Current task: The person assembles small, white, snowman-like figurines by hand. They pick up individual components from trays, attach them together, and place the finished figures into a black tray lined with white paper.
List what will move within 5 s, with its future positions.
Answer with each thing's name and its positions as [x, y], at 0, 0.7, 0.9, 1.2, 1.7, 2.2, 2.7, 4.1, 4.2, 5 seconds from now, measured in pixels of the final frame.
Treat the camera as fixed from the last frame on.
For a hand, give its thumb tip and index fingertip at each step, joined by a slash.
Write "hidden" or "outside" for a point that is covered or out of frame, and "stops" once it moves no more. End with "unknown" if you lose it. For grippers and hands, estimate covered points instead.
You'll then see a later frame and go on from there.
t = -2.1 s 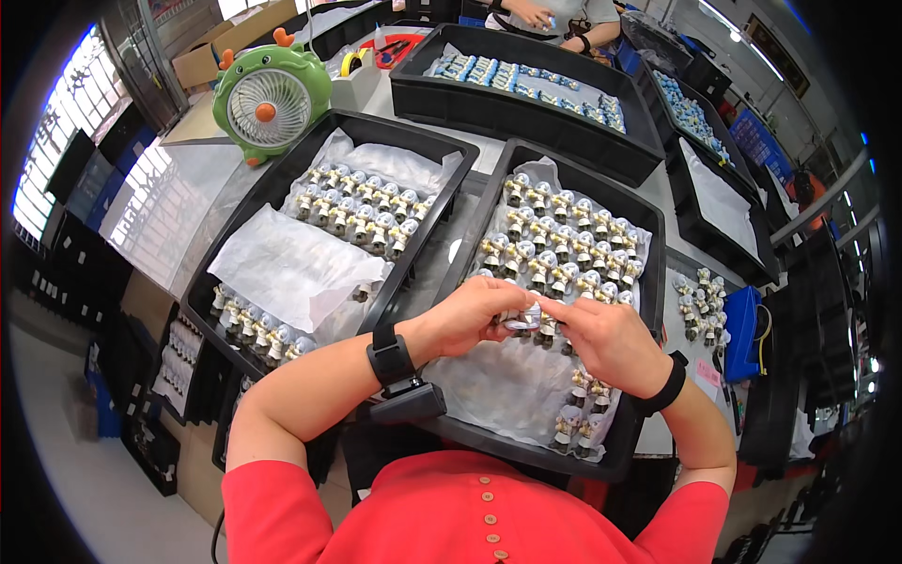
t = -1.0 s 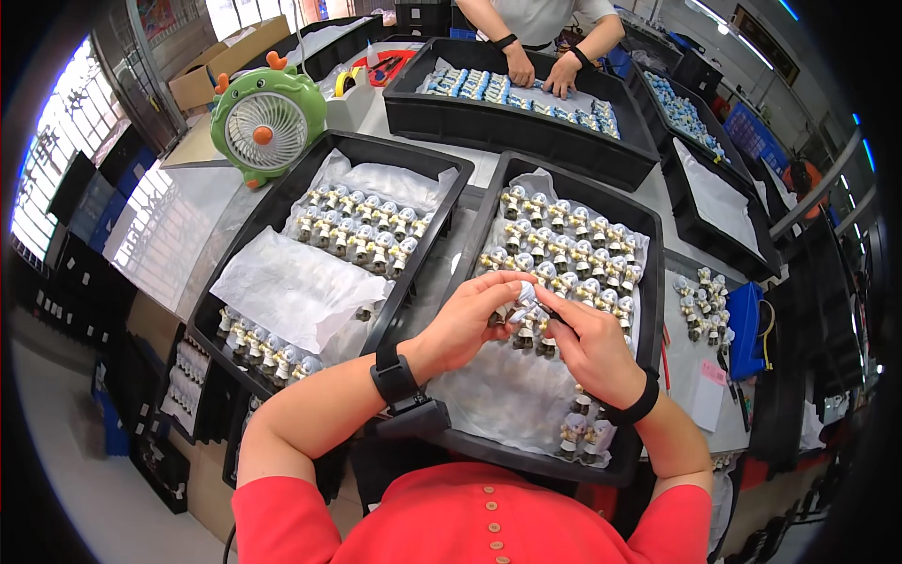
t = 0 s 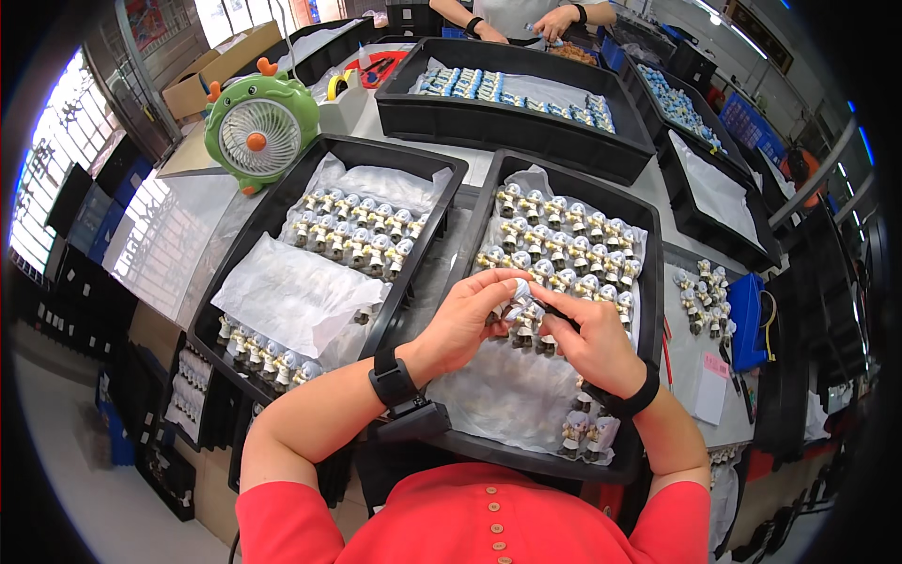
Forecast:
black pen-like tool: [557, 313] [556, 313] [559, 310] [563, 316] [581, 309] [543, 299] [549, 312] stops
right hand: [551, 322]/[534, 288] [550, 319]/[532, 285] [550, 320]/[531, 287] [550, 311]/[529, 282] [577, 261]/[556, 241] [537, 313]/[526, 271] [535, 316]/[525, 278] stops

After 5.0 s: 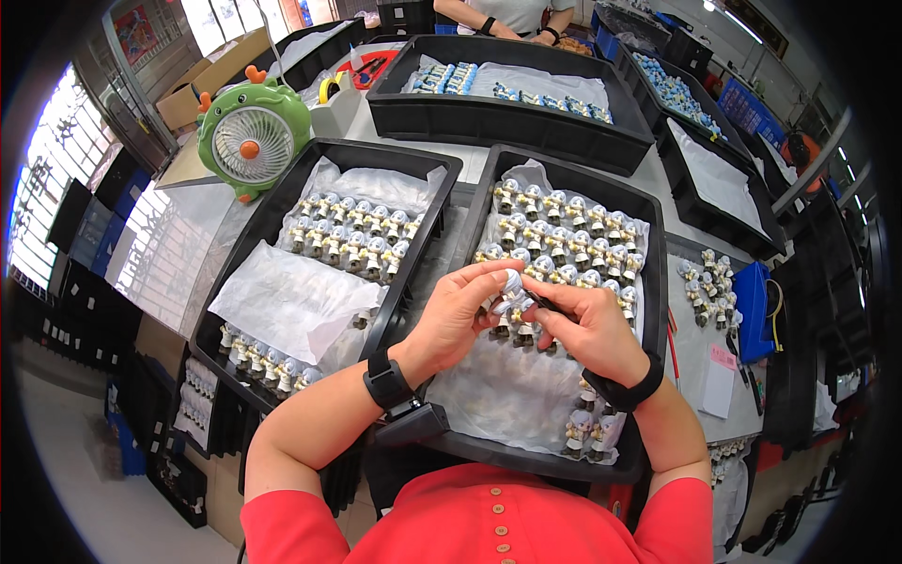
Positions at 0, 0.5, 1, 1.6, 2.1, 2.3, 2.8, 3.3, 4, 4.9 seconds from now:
white and gold figurine: [510, 292] [510, 292] [510, 291] [510, 292] [502, 293] [507, 291] [505, 298] [509, 301] [512, 302] [519, 312]
black pen-like tool: [554, 307] hidden hidden [557, 310] [663, 283] [716, 293] [689, 317] [713, 299] hidden hidden

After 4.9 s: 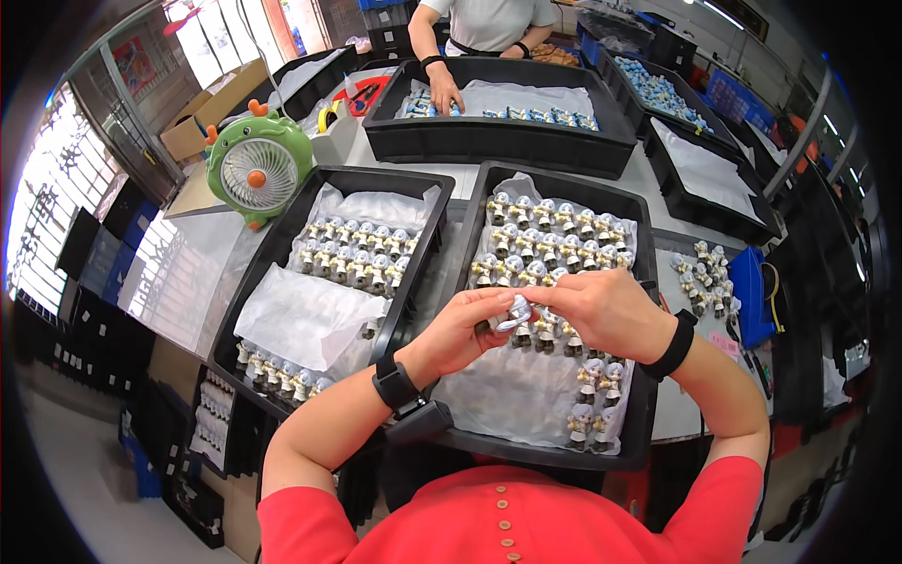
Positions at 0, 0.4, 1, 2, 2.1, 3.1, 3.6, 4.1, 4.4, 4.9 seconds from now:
white and gold figurine: [513, 313] [514, 318] [512, 322] [523, 304] [520, 304] [528, 311] [527, 300] [433, 213] [284, 227] [301, 243]
thin red brush: hidden hidden hidden [709, 303] [735, 266] [676, 333] hidden hidden hidden hidden
left hand: [506, 294]/[530, 295] [508, 296]/[532, 299] [511, 301]/[531, 306] [511, 302]/[526, 272] [512, 303]/[527, 274] [538, 330]/[537, 273] [532, 313]/[533, 265] [431, 222]/[434, 193] [287, 230]/[288, 213] [295, 251]/[300, 239]
right hand: [564, 308]/[532, 296] [566, 314]/[534, 302] [561, 318]/[532, 305] [696, 314]/[700, 304] [708, 283]/[709, 278] [669, 334]/[677, 340] [615, 284]/[607, 258] [527, 286]/[520, 247] [521, 294]/[510, 267] [524, 301]/[513, 287]

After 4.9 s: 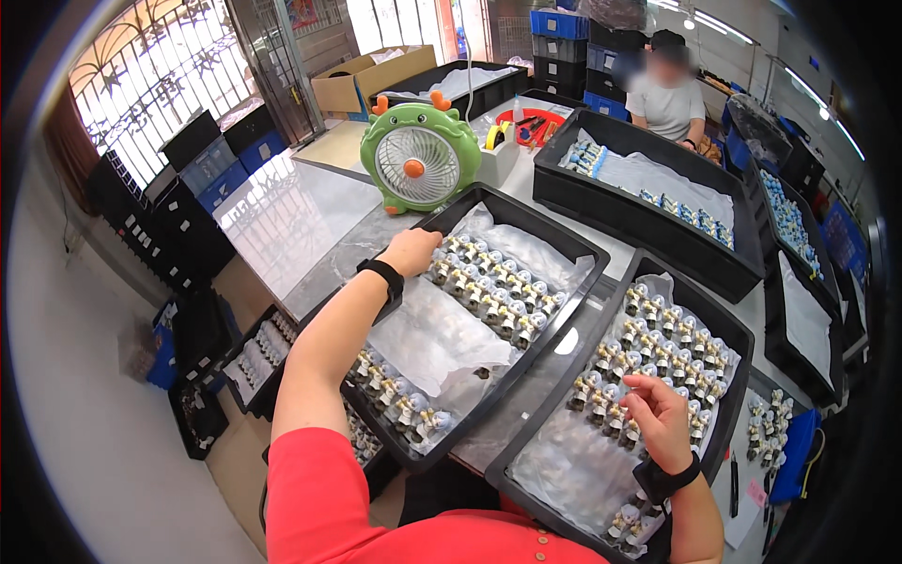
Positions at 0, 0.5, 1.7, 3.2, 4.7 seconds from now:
white paper sheet: [440, 336] [440, 336] [490, 288] [499, 289] [488, 266]
left hand: [427, 253]/[436, 243] [432, 263]/[444, 244] [392, 246]/[403, 240] [517, 292]/[528, 259] [549, 315]/[549, 295]
right hand: [632, 398]/[627, 381] [628, 398]/[621, 384] [553, 295]/[559, 289] [551, 298]/[566, 288] [563, 270]/[557, 262]

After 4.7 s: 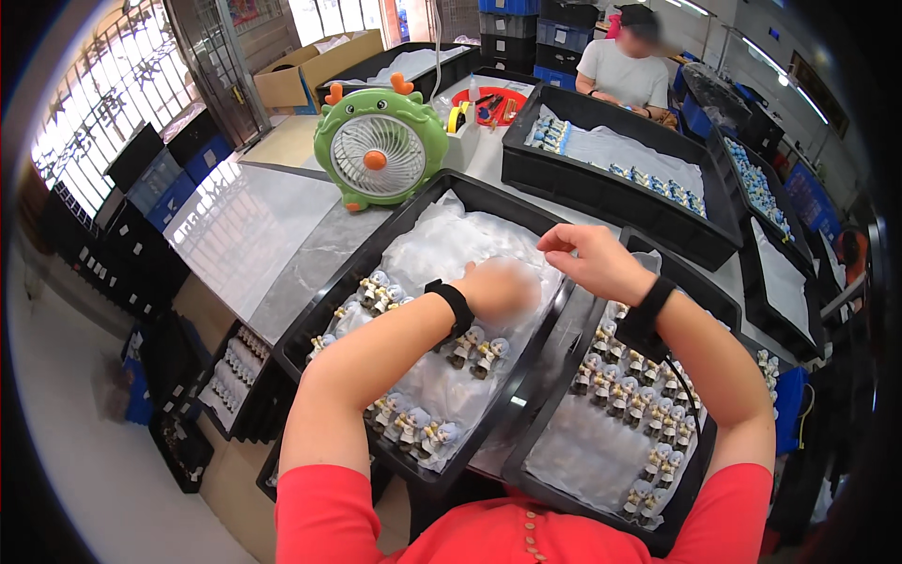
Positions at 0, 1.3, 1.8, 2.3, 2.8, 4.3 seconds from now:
white paper sheet: [462, 257] [466, 263] [477, 271] [476, 271] [484, 267] [497, 298]
left hand: [534, 303]/[530, 280] [517, 286]/[514, 258] [479, 261]/[489, 242] [469, 272]/[465, 261] [483, 271]/[470, 266] [491, 299]/[510, 258]

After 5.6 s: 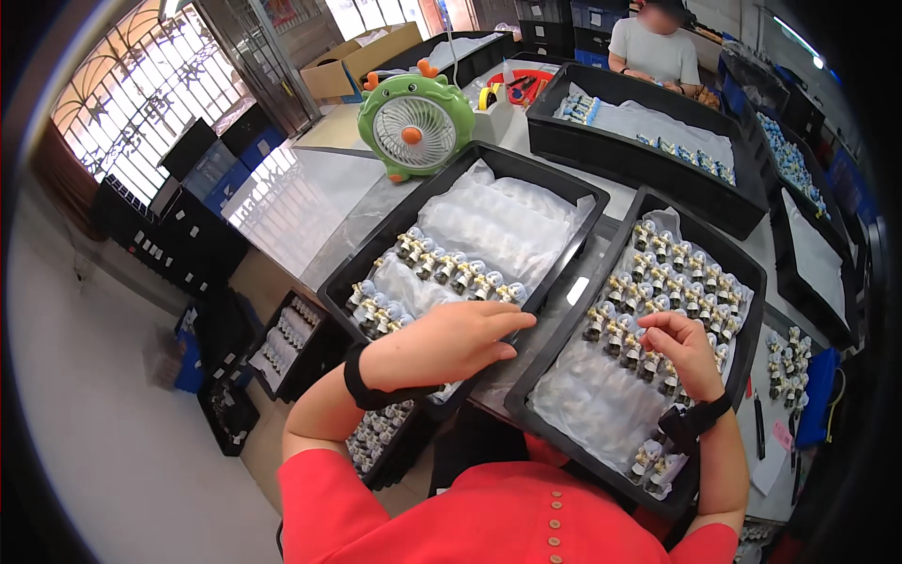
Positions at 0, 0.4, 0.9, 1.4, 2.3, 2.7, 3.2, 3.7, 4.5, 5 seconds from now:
white and gold figurine: hidden hidden hidden hidden [627, 326] [627, 308] [623, 310] [614, 319] [541, 204] [554, 241]
left hand: [514, 361]/[542, 324] [563, 488]/[622, 456] [431, 350]/[442, 317] [463, 326]/[480, 291] [617, 312]/[617, 285] [619, 308]/[629, 282] [622, 312]/[625, 277] [602, 286]/[635, 301] [553, 195]/[553, 187] [561, 247]/[562, 231]
right hand: [652, 330]/[641, 325] [651, 337]/[640, 330] [649, 340]/[638, 334] [652, 335]/[641, 329] [615, 351]/[630, 302] [613, 344]/[635, 282] [612, 344]/[639, 280] [609, 354]/[632, 290] [624, 334]/[651, 268] [634, 324]/[651, 274]

